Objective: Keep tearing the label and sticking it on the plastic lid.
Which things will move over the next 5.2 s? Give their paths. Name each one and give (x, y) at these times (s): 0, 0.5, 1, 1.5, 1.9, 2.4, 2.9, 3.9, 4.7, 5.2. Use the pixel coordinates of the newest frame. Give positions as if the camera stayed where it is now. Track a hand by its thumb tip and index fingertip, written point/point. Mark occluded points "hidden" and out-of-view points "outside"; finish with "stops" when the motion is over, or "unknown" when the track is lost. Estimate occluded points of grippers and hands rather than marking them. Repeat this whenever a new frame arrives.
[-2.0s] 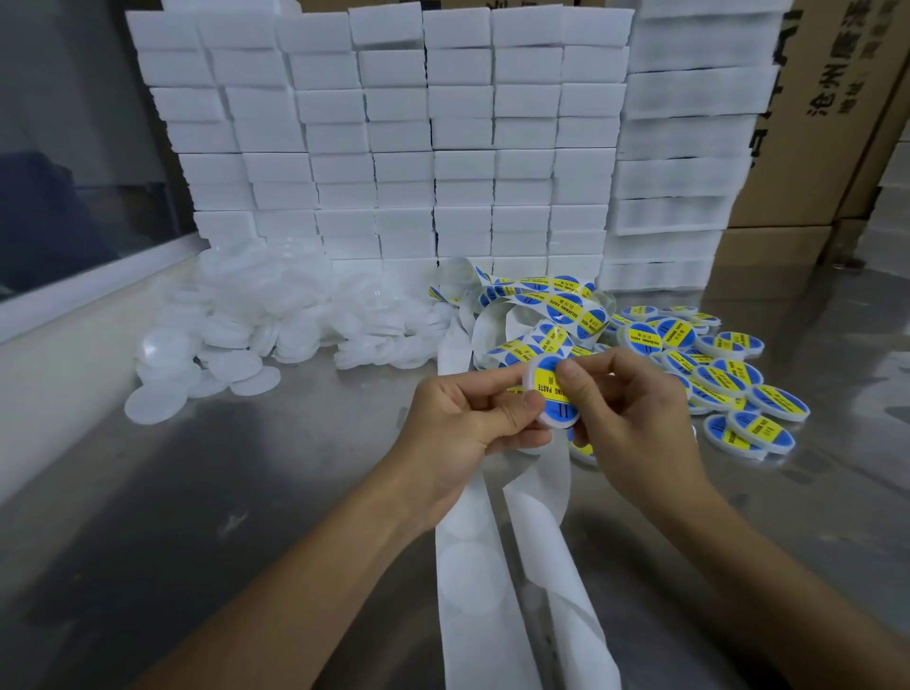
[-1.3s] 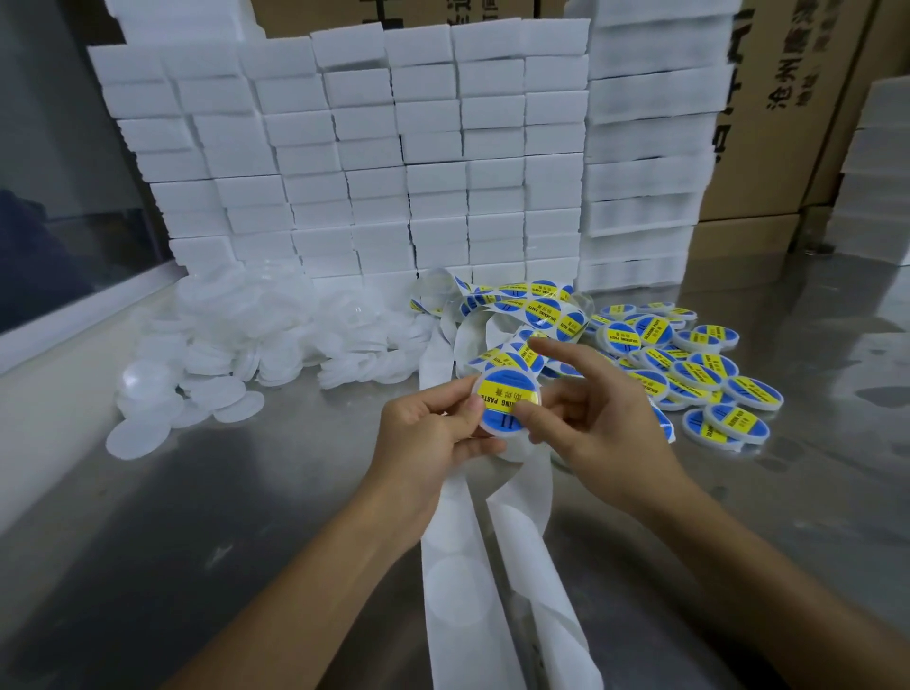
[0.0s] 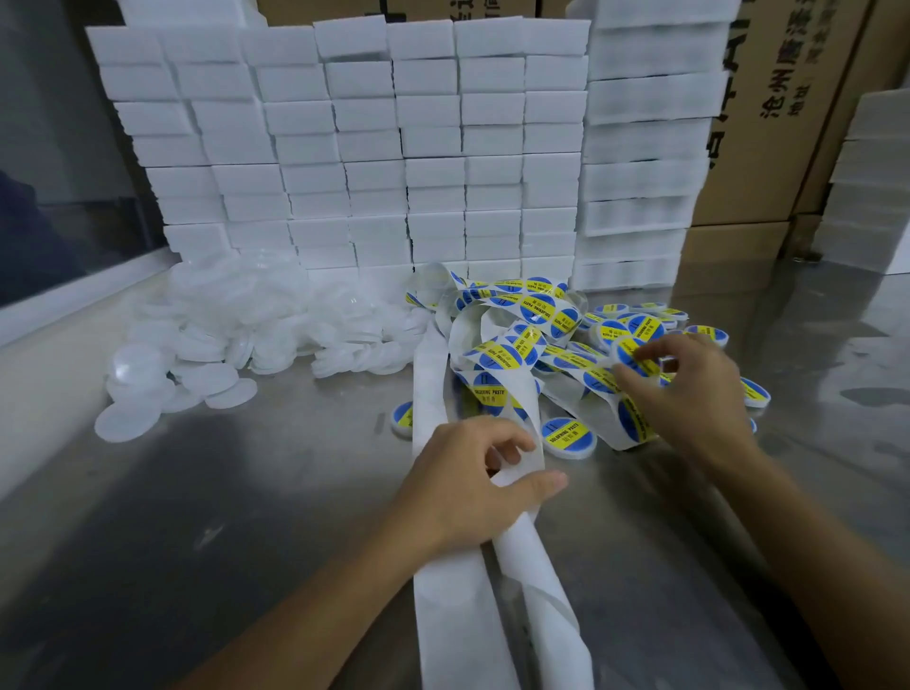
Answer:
round plastic lid: (638, 359) (653, 370) hidden hidden hidden hidden hidden hidden hidden hidden
label backing strip: (520, 469) (514, 445) (521, 440) (484, 433) (495, 453) (490, 437) (471, 419) (466, 466) stops
blue and yellow round label: hidden hidden (502, 346) (490, 360) (488, 373) (504, 376) (541, 361) (560, 356) (548, 348) (543, 350)
left hand: (569, 478)/(538, 447) (515, 468)/(523, 421) (511, 469)/(543, 398) (481, 389)/(493, 389) (493, 399)/(500, 415) (489, 403)/(488, 425) (461, 371)/(453, 414) (291, 388)/(265, 375) (301, 410)/(308, 415) (327, 424)/(318, 428)
right hand: (615, 367)/(633, 357) (641, 363)/(637, 366) (513, 387)/(523, 349) (499, 396)/(497, 357) (506, 397)/(506, 397) (523, 394)/(520, 399) (566, 374)/(559, 383) (581, 346)/(579, 332) (567, 353)/(571, 336) (563, 356)/(567, 338)

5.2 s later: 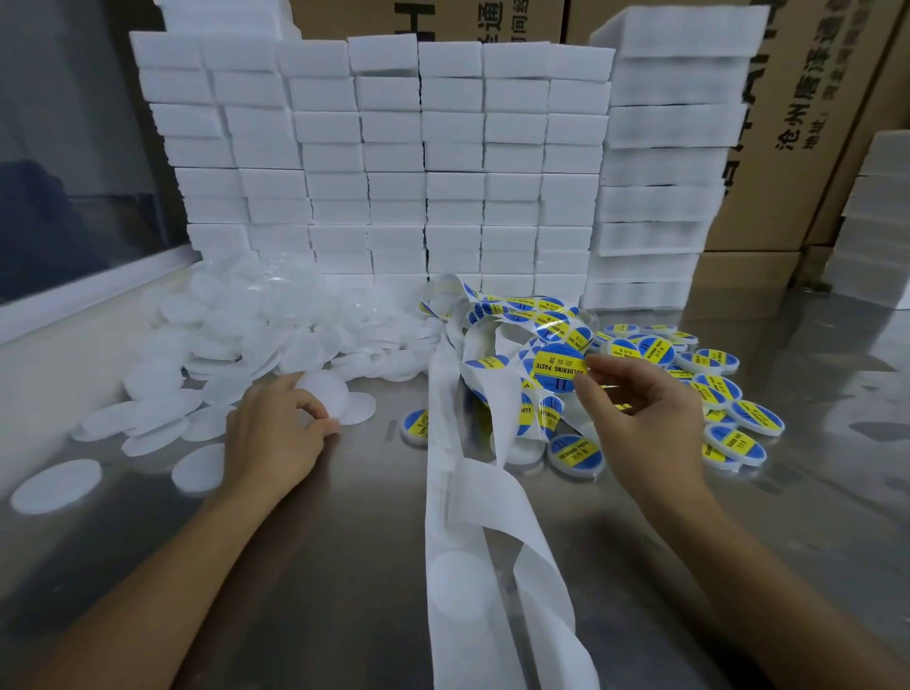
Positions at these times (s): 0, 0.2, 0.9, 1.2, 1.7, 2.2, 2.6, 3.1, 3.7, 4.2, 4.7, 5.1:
blue and yellow round label: (559, 367) (558, 367) (561, 364) (559, 358) (530, 337) (534, 335) (513, 375) (491, 398) (497, 402) (505, 399) (515, 403) (520, 416)
round plastic lid: (321, 394) (347, 395) (385, 399) (391, 382) (483, 393) (494, 398) (482, 396) (488, 400) (494, 402) (502, 399) (513, 403) (518, 416)
left hand: (340, 428)/(331, 431) (326, 409)/(325, 410) (350, 391)/(381, 377) (371, 381)/(373, 350) (461, 396)/(455, 385) (472, 413)/(469, 389) (459, 411)/(456, 392) (467, 410)/(462, 393) (478, 414)/(471, 392) (489, 419)/(483, 394) (498, 418)/(502, 383) (504, 414)/(514, 386)
right hand: (578, 374)/(584, 356) (577, 374)/(584, 355) (583, 369)/(587, 359) (577, 369)/(580, 367) (519, 392)/(548, 356) (524, 388)/(548, 357) (539, 377)/(533, 383) (519, 395)/(518, 397) (519, 397)/(519, 401) (524, 394)/(529, 395) (526, 383)/(526, 388) (527, 384)/(540, 416)

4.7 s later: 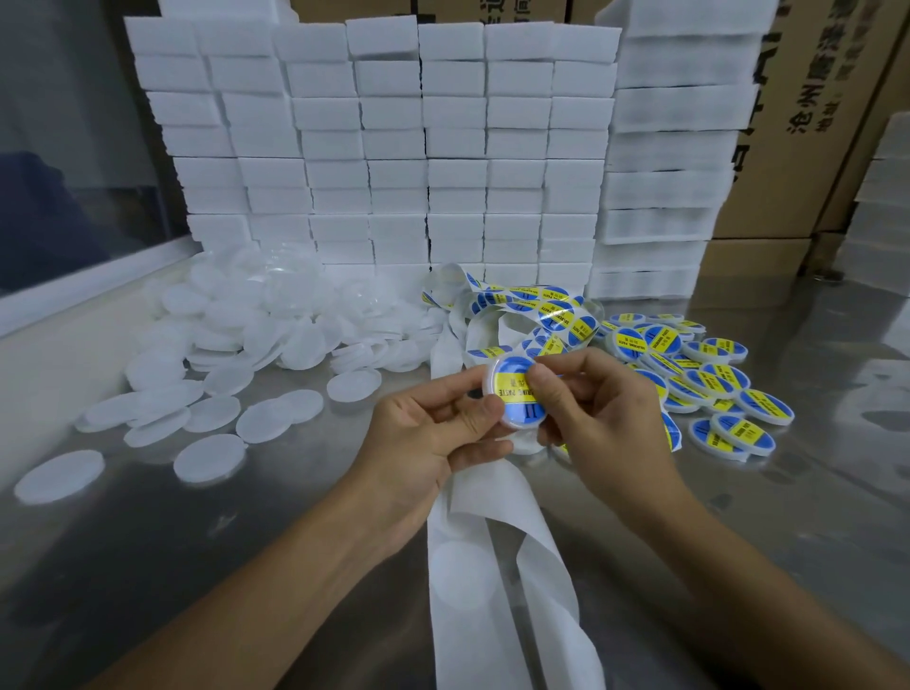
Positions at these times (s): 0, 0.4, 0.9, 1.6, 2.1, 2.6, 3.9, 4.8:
label backing strip: (489, 484) (489, 484) (489, 484) (489, 484) (489, 484) (493, 489) (524, 436) (490, 458)
blue and yellow round label: (518, 391) (523, 404) (502, 400) (494, 401) (513, 395) hidden hidden hidden
round plastic lid: (516, 391) (521, 404) (502, 400) (494, 401) (513, 396) (675, 381) hidden hidden
blue and yellow round label: hidden hidden hidden hidden hidden hidden (508, 368) (488, 390)
left hand: (500, 407)/(504, 371) (506, 402)/(516, 373) (479, 393)/(498, 375) (467, 388)/(475, 387) (480, 387)/(485, 396) (513, 517)/(504, 460) (506, 421)/(518, 406) (489, 425)/(477, 449)
right hand: (529, 371)/(530, 376) (530, 373)/(544, 405) (506, 396)/(516, 372) (479, 432)/(498, 363) (491, 424)/(501, 377) (646, 374)/(657, 374) (506, 432)/(503, 336) (503, 414)/(516, 423)

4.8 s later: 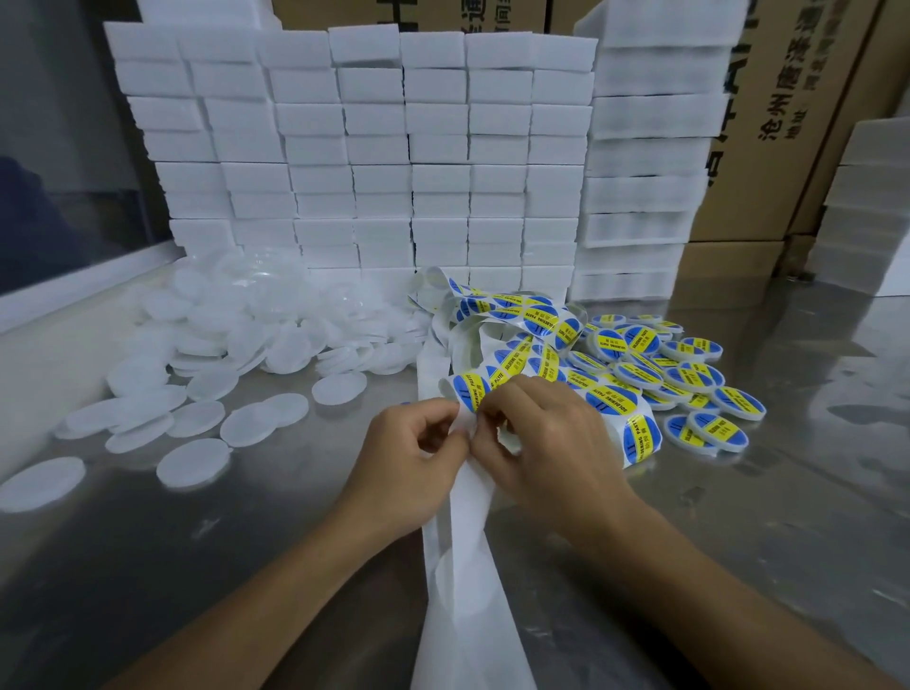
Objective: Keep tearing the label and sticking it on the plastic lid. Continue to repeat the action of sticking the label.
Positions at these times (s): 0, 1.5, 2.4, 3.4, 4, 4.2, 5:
blue and yellow round label: (469, 390) (532, 352) (552, 307) (489, 370) (477, 382) stops
round plastic lid: hidden (346, 413) (432, 360) (463, 376) (471, 382) stops
left hand: (470, 424)/(459, 448) (335, 415)/(346, 424) (408, 370)/(411, 356) (442, 393)/(440, 377) (454, 397)/(447, 379) stops
right hand: (484, 413)/(496, 422) (544, 380)/(552, 358) (517, 373)/(550, 322) (511, 373)/(509, 379) (500, 383)/(499, 383) (501, 379)/(497, 385) (495, 385)/(524, 366)

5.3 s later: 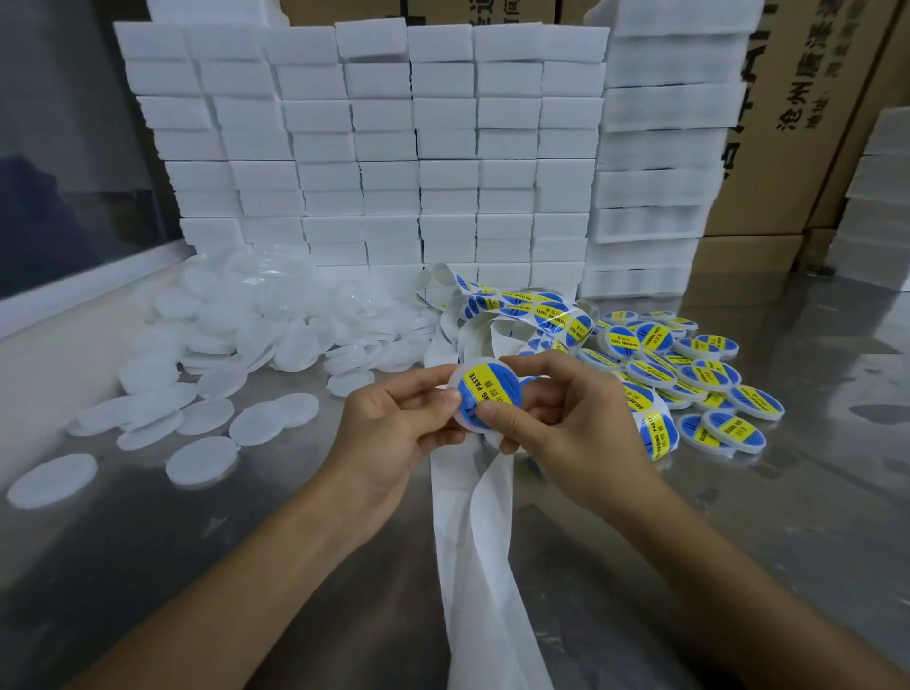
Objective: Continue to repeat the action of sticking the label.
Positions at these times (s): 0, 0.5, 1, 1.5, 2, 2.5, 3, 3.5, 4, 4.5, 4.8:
label backing strip: (489, 477) (489, 477) (489, 477) (489, 477) (489, 477) (489, 477) (489, 477) (494, 448) (478, 443) (491, 443) (492, 436)
blue and yellow round label: (488, 394) (470, 406) (475, 396) (493, 387) (486, 387) (490, 405) (544, 378) hidden hidden hidden hidden
round plastic lid: (485, 394) (467, 404) (474, 396) (490, 387) (483, 387) (487, 405) (544, 378) (677, 384) hidden hidden hidden
blue and yellow round label: hidden hidden hidden hidden hidden hidden hidden hidden hidden (498, 382) (497, 362)
left hand: (457, 398)/(468, 375) (442, 382)/(457, 375) (445, 381)/(460, 380) (466, 397)/(469, 373) (459, 393)/(463, 372) (459, 383)/(472, 384) (486, 396)/(490, 403) (496, 468)/(497, 425) (470, 430)/(465, 392) (501, 458)/(487, 355) (475, 409)/(477, 390)
right hand: (480, 410)/(495, 373) (493, 398)/(491, 379) (473, 429)/(485, 357) (522, 381)/(505, 349) (511, 401)/(504, 348) (486, 417)/(491, 378) (523, 387)/(532, 360) (646, 369)/(657, 377) (597, 363)/(592, 363) (513, 402)/(509, 371) (506, 415)/(501, 345)

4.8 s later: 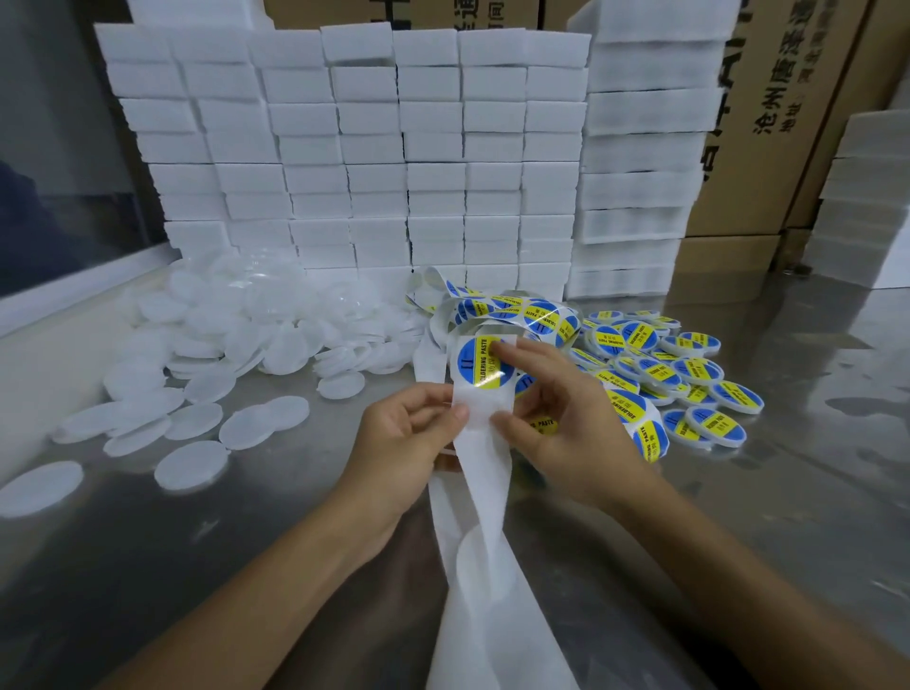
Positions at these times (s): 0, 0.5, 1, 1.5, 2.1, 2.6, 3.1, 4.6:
label backing strip: (482, 434) (470, 452) (468, 462) (450, 442) (462, 453) stops
blue and yellow round label: (486, 361) (472, 387) (469, 394) (469, 385) (555, 369) (535, 343) (528, 351) (505, 310)
round plastic lid: (284, 413) (284, 413) (284, 413) (284, 413) (284, 413) (319, 411) (352, 421) (479, 382)
left hand: (465, 408)/(467, 389) (465, 412)/(475, 410) (467, 426)/(470, 440) (455, 418)/(475, 418) (378, 385)/(364, 418) (337, 417)/(333, 417) (367, 423)/(359, 416) (474, 395)/(442, 345)
right hand: (496, 414)/(489, 345) (484, 406)/(487, 406) (486, 408)/(500, 418) (487, 403)/(503, 407) (575, 368)/(575, 372) (558, 372)/(549, 364) (548, 368)/(553, 332) (486, 397)/(513, 331)

